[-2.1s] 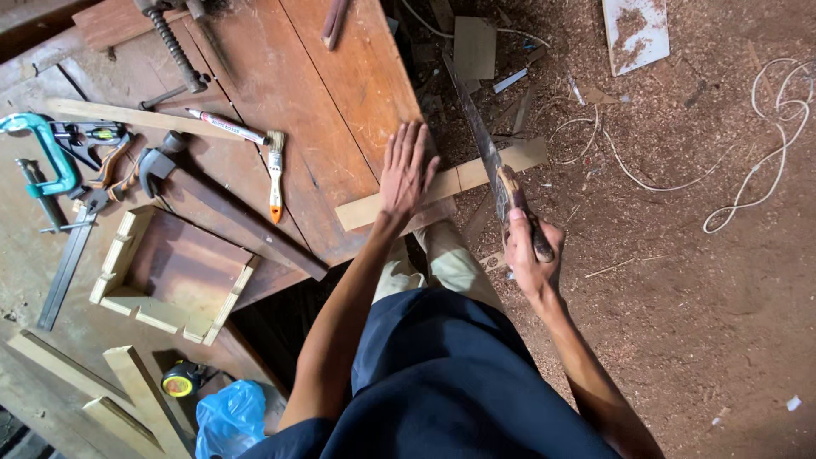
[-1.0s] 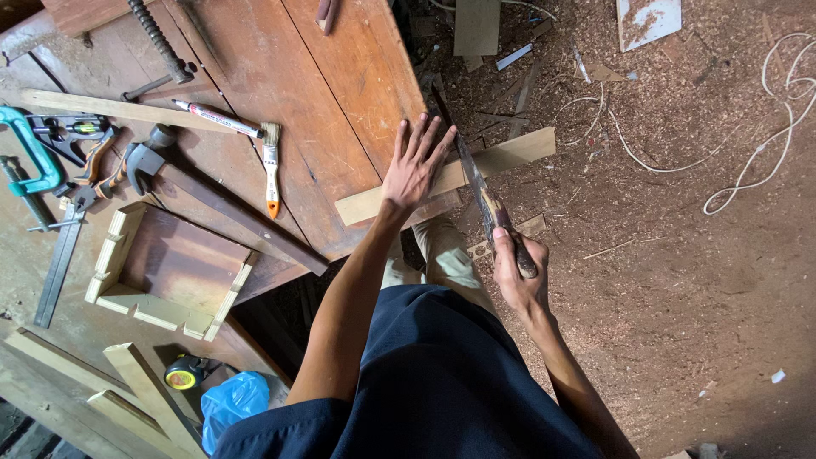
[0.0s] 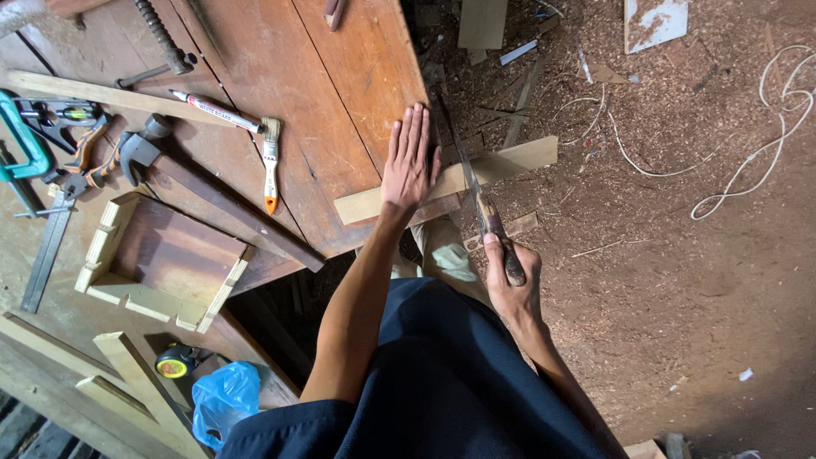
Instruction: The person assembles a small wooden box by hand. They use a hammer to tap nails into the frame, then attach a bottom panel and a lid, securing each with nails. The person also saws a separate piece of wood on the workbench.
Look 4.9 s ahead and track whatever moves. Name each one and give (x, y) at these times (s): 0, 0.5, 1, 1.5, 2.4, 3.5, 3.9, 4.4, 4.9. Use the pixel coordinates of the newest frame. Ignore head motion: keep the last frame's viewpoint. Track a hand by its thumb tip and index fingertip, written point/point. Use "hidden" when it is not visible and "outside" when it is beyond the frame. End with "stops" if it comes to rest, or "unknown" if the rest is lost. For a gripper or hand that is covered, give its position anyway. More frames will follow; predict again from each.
hand saw with wooden handle: (478, 198) (476, 196) (478, 187) (465, 156) (464, 153) (500, 229) (471, 168) (471, 171) (577, 116)
left hand: (438, 147)/(422, 111) (439, 143)/(424, 107) (437, 140)/(424, 103) (439, 143)/(426, 105) (436, 143)/(423, 107) (437, 138)/(423, 103) (436, 140)/(422, 105) (437, 143)/(425, 102) (434, 135)/(423, 93)
right hand: (493, 240)/(490, 264) (487, 236)/(485, 262) (494, 219)/(484, 242) (478, 190)/(478, 219) (476, 174)/(473, 197) (517, 271)/(511, 296) (478, 198)/(480, 227) (480, 197)/(475, 220) (534, 142)/(553, 152)

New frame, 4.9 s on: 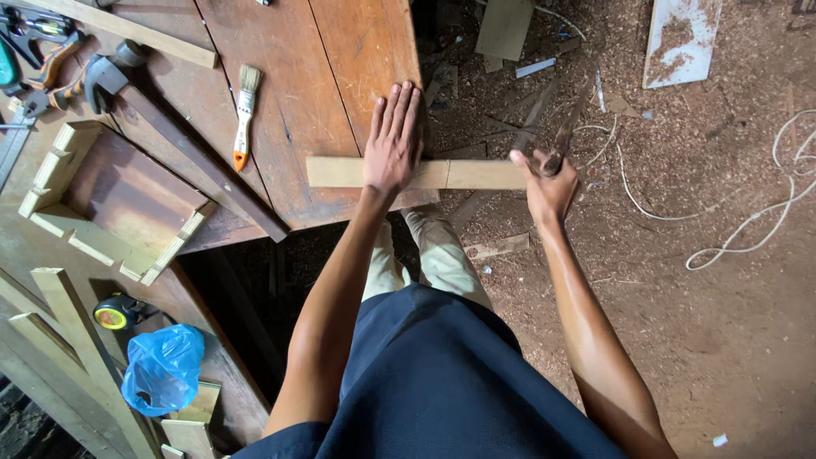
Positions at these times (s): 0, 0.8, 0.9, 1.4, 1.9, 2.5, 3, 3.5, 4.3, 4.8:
hand saw with wooden handle: (562, 134) (559, 112) (556, 94) (480, 154) (451, 180) (441, 169) (477, 244) (443, 152) (467, 226) (436, 135)
thin flat wooden strip: (427, 173) (426, 170) (419, 163) (423, 165) (417, 163) (418, 164) (417, 159) stops
left hand: (420, 134)/(413, 89) (414, 121)/(393, 86) (415, 120)/(394, 83) (419, 126)/(404, 86) (419, 124)/(402, 83) (422, 129)/(406, 84) (421, 120)/(406, 77) (418, 122)/(403, 80) stops
right hand: (519, 154)/(535, 166) (525, 139)/(546, 156) (521, 125)/(546, 139) (498, 199)/(490, 225) (463, 217)/(459, 245) (458, 195)/(455, 238) (495, 295)/(485, 328) (454, 191)/(452, 219) (485, 277)/(476, 299) (443, 163)/(440, 190)

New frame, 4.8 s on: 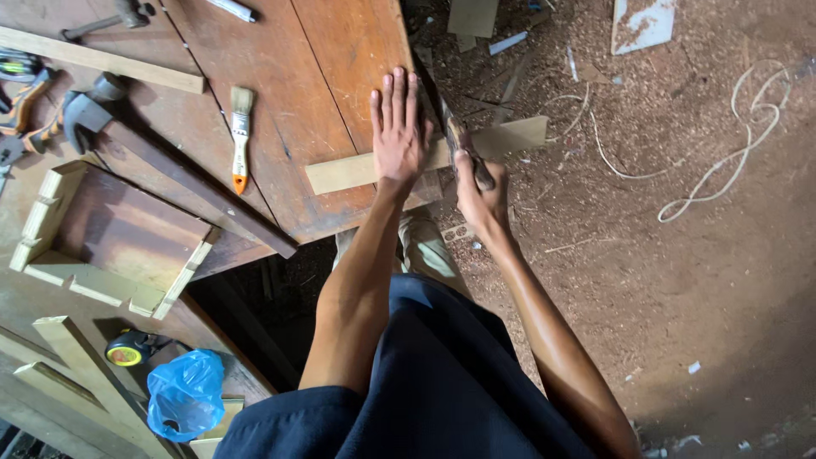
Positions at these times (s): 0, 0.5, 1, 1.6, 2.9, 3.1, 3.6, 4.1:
hand saw with wooden handle: (454, 130) (467, 170) (521, 257) (487, 202) (462, 142) (514, 247) (461, 131) (521, 224)
right hand: (463, 158)/(460, 184) (477, 193)/(474, 229) (550, 316)/(544, 353) (506, 244)/(497, 267) (480, 185)/(477, 214) (540, 306)/(536, 338) (468, 163)/(464, 191) (548, 270)/(530, 288)

